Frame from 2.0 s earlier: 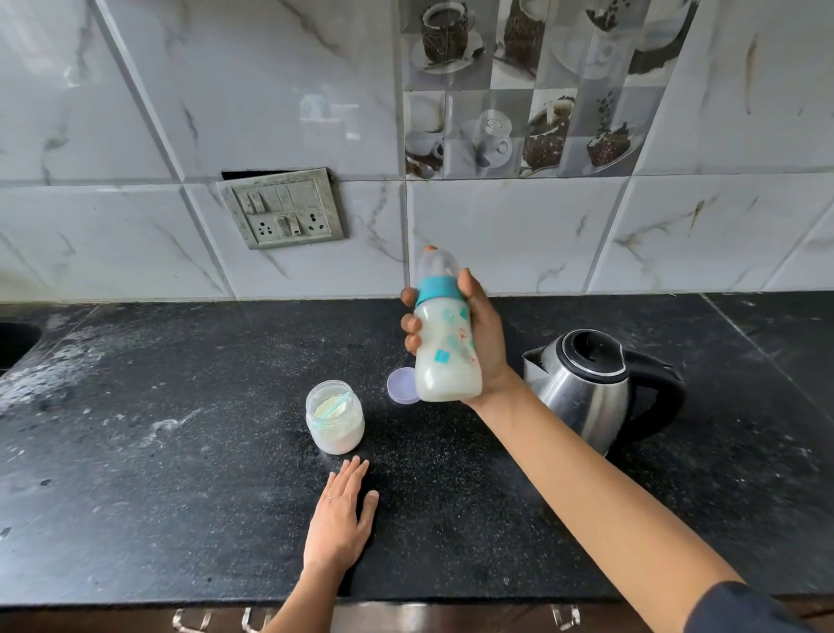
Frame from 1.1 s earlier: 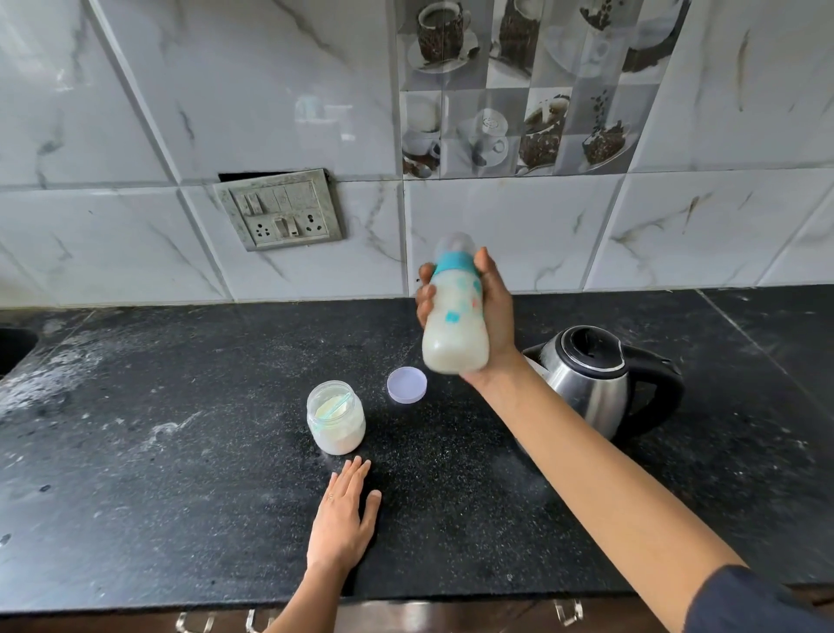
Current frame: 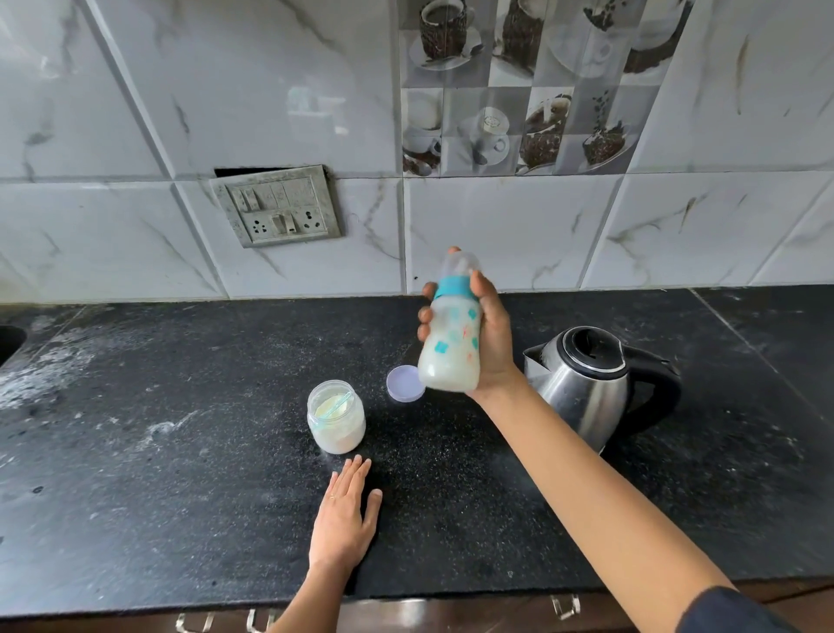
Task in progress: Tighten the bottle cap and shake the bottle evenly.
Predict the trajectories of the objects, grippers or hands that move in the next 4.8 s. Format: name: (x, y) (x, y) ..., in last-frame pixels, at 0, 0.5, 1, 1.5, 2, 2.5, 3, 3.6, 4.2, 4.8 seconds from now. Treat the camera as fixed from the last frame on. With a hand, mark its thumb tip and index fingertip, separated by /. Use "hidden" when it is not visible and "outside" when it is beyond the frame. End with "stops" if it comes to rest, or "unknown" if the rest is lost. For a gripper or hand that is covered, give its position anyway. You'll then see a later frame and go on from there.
baby bottle with teal collar: (452, 328) (457, 339) (455, 341) (466, 336) (471, 323) (449, 356) (465, 321) (451, 334) (441, 327) (433, 338)
right hand: (465, 278)/(430, 268) (460, 289)/(415, 285) (454, 290)/(414, 280) (468, 284)/(430, 275) (483, 270)/(444, 264) (451, 293)/(412, 277) (476, 269)/(436, 285) (460, 273)/(421, 283) (454, 265)/(428, 290) (426, 285)/(419, 251)

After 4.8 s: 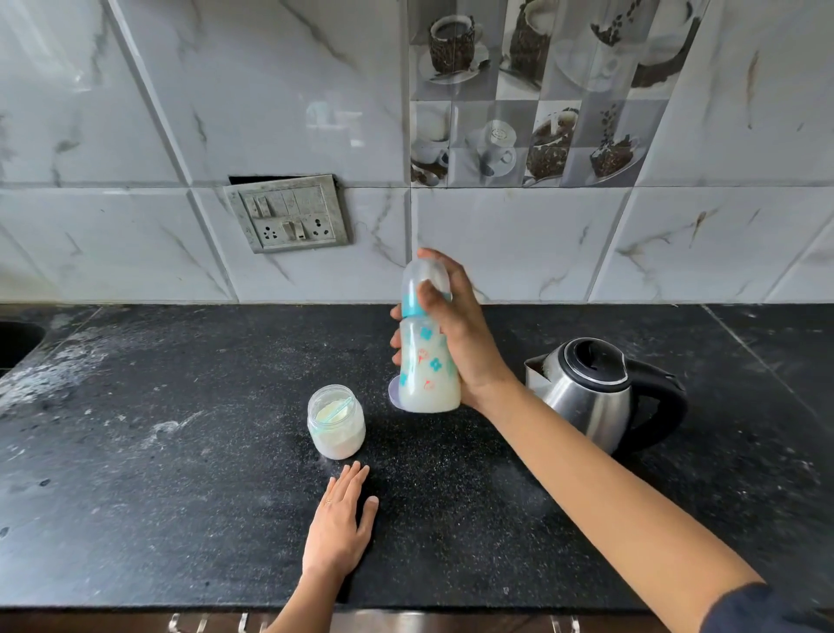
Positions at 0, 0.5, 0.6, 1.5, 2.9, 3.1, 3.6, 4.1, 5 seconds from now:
baby bottle with teal collar: (427, 342) (443, 302) (444, 323) (444, 337) (456, 308) (444, 334) (458, 328) (456, 319) (450, 315)
right hand: (420, 288)/(417, 256) (460, 258)/(448, 230) (460, 268)/(441, 239) (450, 285)/(437, 261) (472, 257)/(459, 242) (452, 281)/(439, 261) (470, 277)/(455, 262) (469, 270)/(455, 256) (465, 263)/(453, 246)

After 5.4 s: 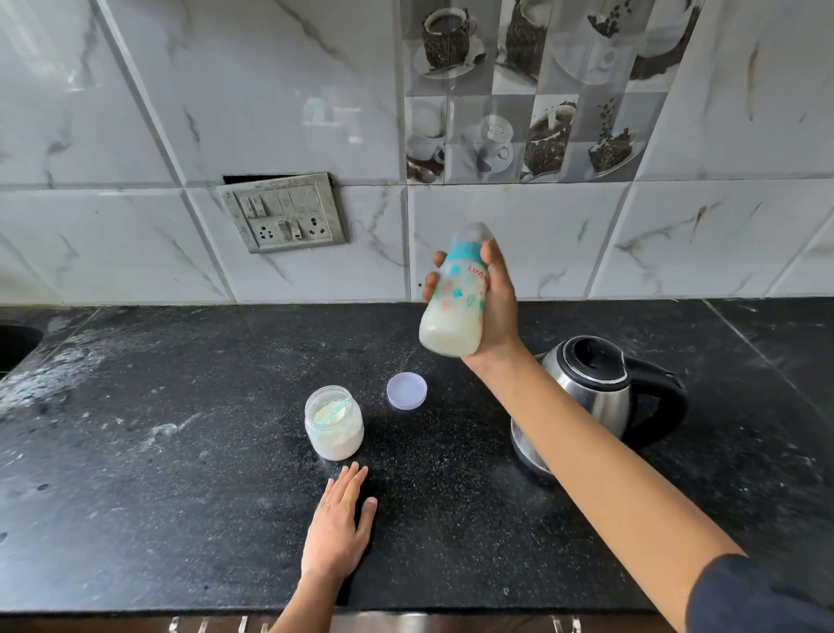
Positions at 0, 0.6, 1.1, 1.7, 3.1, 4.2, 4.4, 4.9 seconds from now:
baby bottle with teal collar: (457, 295) (458, 300) (442, 311) (439, 318) (443, 321) (439, 343) (446, 337) (440, 350)
right hand: (470, 243)/(455, 236) (471, 245)/(459, 238) (453, 257)/(439, 245) (450, 267)/(438, 254) (457, 269)/(439, 255) (461, 286)/(439, 274) (466, 285)/(444, 281) (456, 301)/(443, 288)

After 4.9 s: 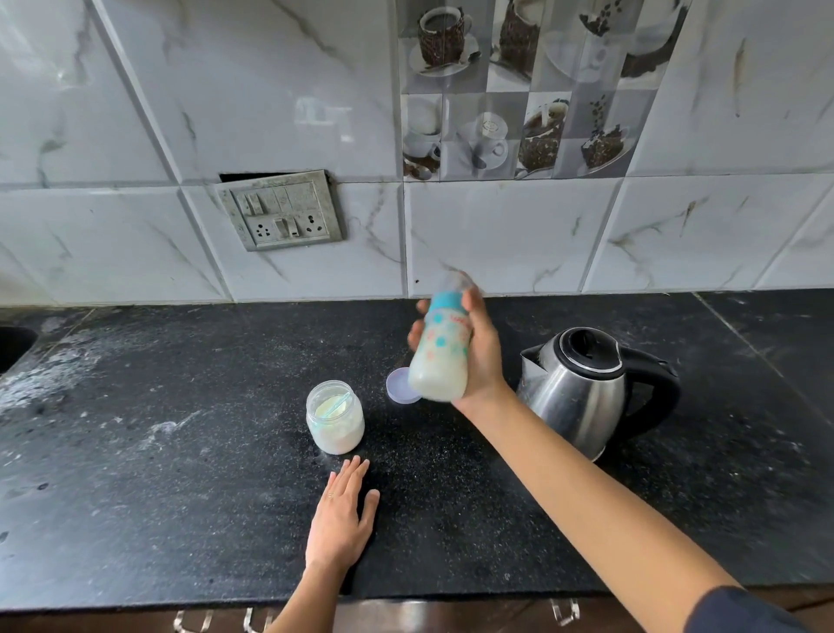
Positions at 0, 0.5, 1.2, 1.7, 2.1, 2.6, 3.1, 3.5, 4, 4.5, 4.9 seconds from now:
baby bottle with teal collar: (442, 342) (429, 358) (443, 347) (453, 336) (453, 327) (455, 331) (461, 322) (448, 335) (450, 321) (435, 333) (441, 331)
right hand: (457, 293)/(443, 281) (437, 303)/(427, 288) (451, 295)/(437, 279) (467, 283)/(453, 275) (465, 274)/(448, 260) (471, 274)/(447, 269) (482, 268)/(462, 268) (458, 279)/(440, 266) (463, 270)/(446, 258) (437, 280)/(426, 267) (450, 279)/(434, 272)

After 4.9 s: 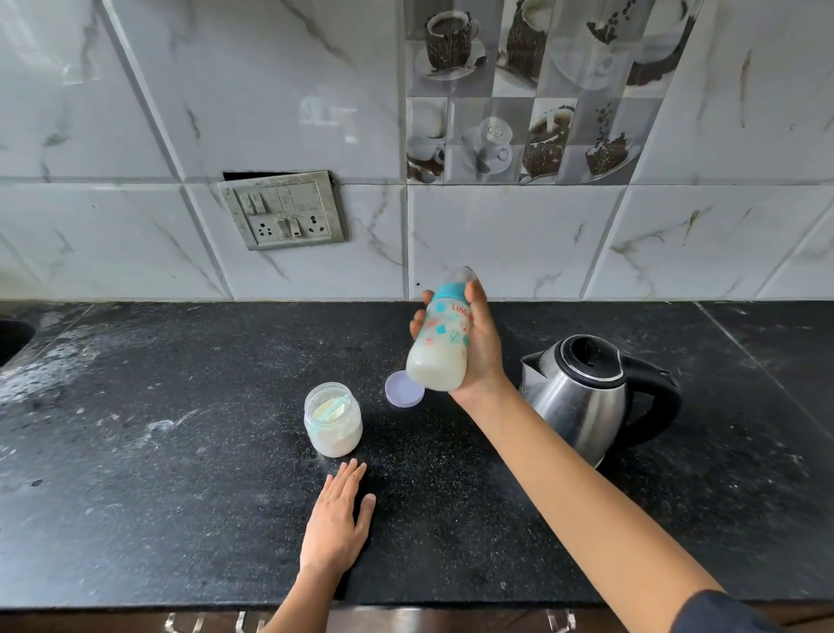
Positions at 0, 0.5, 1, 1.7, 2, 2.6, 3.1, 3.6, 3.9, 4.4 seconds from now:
baby bottle with teal collar: (442, 335) (440, 343) (446, 338) (446, 326) (449, 322) (447, 319) (437, 345) (451, 331) (446, 348) (451, 333)
right hand: (452, 284)/(436, 275) (451, 291)/(435, 274) (465, 285)/(442, 282) (460, 271)/(439, 266) (464, 267)/(442, 258) (465, 265)/(446, 253) (449, 285)/(428, 271) (473, 277)/(445, 277) (468, 293)/(441, 289) (469, 278)/(447, 274)

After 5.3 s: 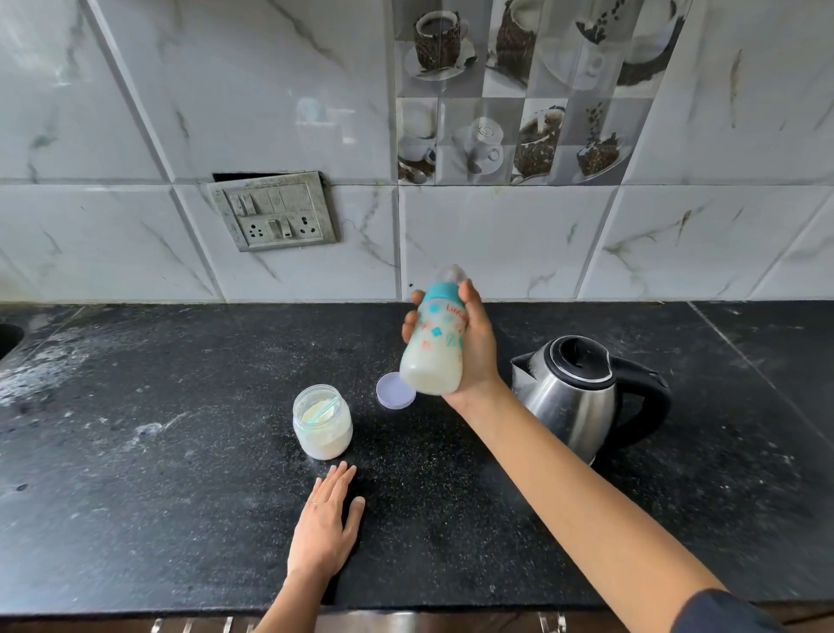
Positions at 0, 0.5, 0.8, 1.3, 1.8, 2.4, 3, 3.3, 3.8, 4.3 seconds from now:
baby bottle with teal collar: (437, 335) (422, 361) (423, 356) (431, 338) (423, 349) (430, 358) (447, 342) (439, 355) (437, 369) (420, 422)
right hand: (453, 283)/(420, 280) (427, 302)/(410, 292) (431, 295)/(407, 293) (452, 285)/(418, 287) (432, 290)/(407, 286) (434, 302)/(397, 309) (454, 327)/(435, 331) (462, 307)/(455, 308) (429, 342)/(422, 325) (415, 425)/(414, 389)

